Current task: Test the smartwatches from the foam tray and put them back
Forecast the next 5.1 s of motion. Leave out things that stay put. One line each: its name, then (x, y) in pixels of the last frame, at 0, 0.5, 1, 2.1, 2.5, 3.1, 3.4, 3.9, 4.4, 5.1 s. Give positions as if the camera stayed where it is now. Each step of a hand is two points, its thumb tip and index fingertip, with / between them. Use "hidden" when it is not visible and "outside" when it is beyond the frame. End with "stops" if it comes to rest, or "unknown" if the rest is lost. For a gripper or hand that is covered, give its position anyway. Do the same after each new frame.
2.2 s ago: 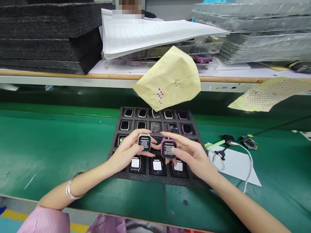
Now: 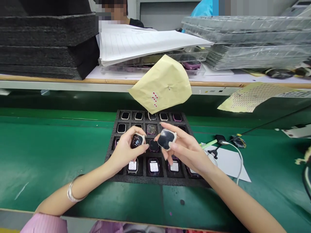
cream smartwatch: (138, 140) (138, 145) (139, 146) (138, 147) (138, 145) (137, 144) (139, 143) (142, 145) (142, 146) (138, 142)
cream smartwatch: (167, 138) (164, 146) (163, 148) (164, 151) (164, 150) (165, 149) (163, 144) (164, 146) (166, 148) (176, 147)
left hand: (149, 145)/(145, 136) (148, 148)/(145, 143) (148, 150)/(146, 145) (145, 150)/(144, 145) (147, 149)/(145, 144) (149, 148)/(144, 142) (145, 139)/(146, 132) (143, 147)/(149, 134) (149, 145)/(151, 137) (141, 147)/(143, 133)
right hand: (169, 143)/(160, 123) (169, 148)/(157, 130) (167, 149)/(155, 134) (166, 152)/(155, 137) (166, 152)/(155, 136) (168, 151)/(156, 134) (166, 143)/(156, 131) (165, 146)/(157, 129) (165, 145)/(158, 130) (175, 154)/(169, 132)

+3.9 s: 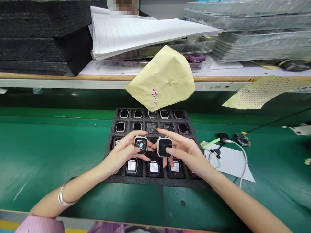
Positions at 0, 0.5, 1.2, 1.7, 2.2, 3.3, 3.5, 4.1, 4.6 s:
cream smartwatch: (140, 145) (140, 148) (137, 141) (135, 152) (133, 166) stops
cream smartwatch: (165, 146) (166, 149) (177, 147) (194, 133) (193, 140) (174, 145) (170, 147) (167, 147) (166, 149)
purple smartwatch: (153, 147) (153, 147) (153, 147) (153, 147) (157, 152) (141, 156) (143, 156) (140, 156) (143, 158)
left hand: (142, 148)/(148, 134) (148, 146)/(150, 137) (140, 146)/(143, 132) (155, 145)/(151, 145) (156, 155)/(154, 150) (147, 132)/(152, 131) (154, 149)/(155, 138) (150, 151)/(155, 138) (151, 153)/(157, 141)
right hand: (165, 148)/(157, 129) (166, 146)/(158, 130) (176, 155)/(170, 131) (189, 137)/(193, 123) (189, 145)/(192, 128) (177, 145)/(167, 129) (174, 149)/(163, 132) (170, 148)/(160, 132) (170, 151)/(159, 135)

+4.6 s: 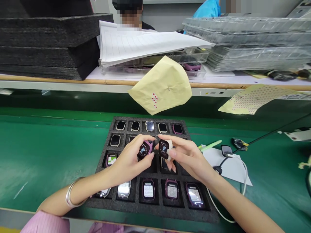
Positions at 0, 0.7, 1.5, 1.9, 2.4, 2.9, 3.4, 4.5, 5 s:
cream smartwatch: (165, 149) (165, 151) (166, 152) (164, 151) (168, 146) (169, 149) (169, 151) hidden (184, 169)
purple smartwatch: (145, 150) (144, 151) (144, 151) (144, 149) (145, 146) (148, 148) (146, 147) (146, 152) (140, 143)
cream smartwatch: (164, 164) (164, 164) (164, 164) (164, 164) (164, 164) (164, 164) (164, 164) (165, 164) (175, 152)
left hand: (151, 153)/(156, 142) (149, 154)/(155, 145) (148, 153)/(154, 145) (153, 155)/(153, 138) (147, 145)/(152, 136) (148, 151)/(156, 138) (149, 148)/(153, 136) (152, 165)/(155, 143) (153, 149)/(151, 134)
right hand: (168, 151)/(159, 136) (167, 153)/(158, 138) (167, 153)/(158, 138) (167, 153)/(157, 136) (170, 142)/(161, 132) (168, 146)/(161, 132) (169, 161)/(161, 137) (162, 165)/(165, 162) (174, 144)/(176, 145)

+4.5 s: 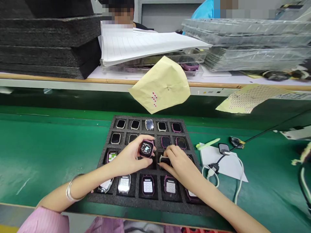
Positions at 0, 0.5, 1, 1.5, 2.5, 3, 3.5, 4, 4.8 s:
purple smartwatch: (146, 148) (142, 139) (135, 140) (138, 147) (138, 149) (138, 149) (137, 148) (140, 144) (145, 148)
cream smartwatch: (165, 161) (174, 147) (160, 135) (161, 145) (160, 150) (160, 150) (162, 149) (160, 146) (165, 147)
left hand: (152, 161)/(156, 140) (153, 145)/(152, 131) (145, 143)/(145, 134) (145, 151)/(149, 142) (144, 153)/(149, 145) (144, 153)/(149, 146) (144, 152)/(145, 146) (145, 143)/(148, 137) (144, 150)/(152, 138)
right hand: (162, 162)/(165, 159) (173, 140)/(176, 141) (165, 137)/(159, 122) (167, 144)/(155, 131) (166, 152)/(154, 136) (165, 151)/(154, 138) (166, 151)/(155, 137) (165, 147)/(155, 135) (164, 147)/(157, 131)

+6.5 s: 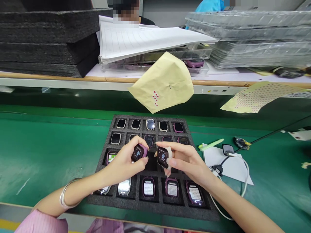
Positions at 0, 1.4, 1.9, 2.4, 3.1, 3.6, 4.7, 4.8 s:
purple smartwatch: (139, 153) (137, 152) (141, 149) (144, 152) (144, 152) (150, 155) (147, 162) (147, 162)
cream smartwatch: (164, 157) (165, 156) (162, 149) (164, 152) (166, 152) (177, 157) (176, 159) (177, 154)
left hand: (144, 159)/(146, 152) (143, 157)/(145, 151) (144, 144)/(149, 140) (144, 154)/(152, 142) (148, 149)/(151, 143) (155, 164)/(158, 146) unknown
right hand: (167, 160)/(156, 144) (169, 160)/(158, 144) (165, 151)/(155, 137) (162, 149)/(155, 138) (166, 146)/(158, 139) (181, 151)/(171, 140) (183, 163)/(163, 142) (185, 158)/(165, 139)

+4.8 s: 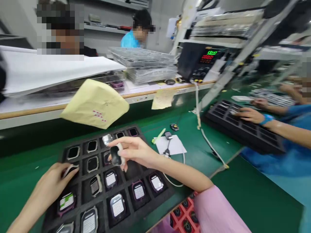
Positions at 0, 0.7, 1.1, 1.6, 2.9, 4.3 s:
cream smartwatch: (117, 155) (108, 154) (106, 155) (108, 158) (110, 157) (114, 157)
cream smartwatch: (70, 171) (67, 164) (69, 165) (72, 169) (65, 166) (78, 163)
left hand: (77, 167)/(74, 170) (92, 159)/(93, 145) (92, 164)/(93, 146) (94, 168)/(96, 151) (88, 164)/(89, 148) (93, 164)/(97, 149)
right hand: (119, 155)/(107, 147) (110, 150)/(103, 144) (109, 152)/(102, 147) (109, 156)/(101, 150) (111, 154)/(103, 148) (109, 157)/(105, 146)

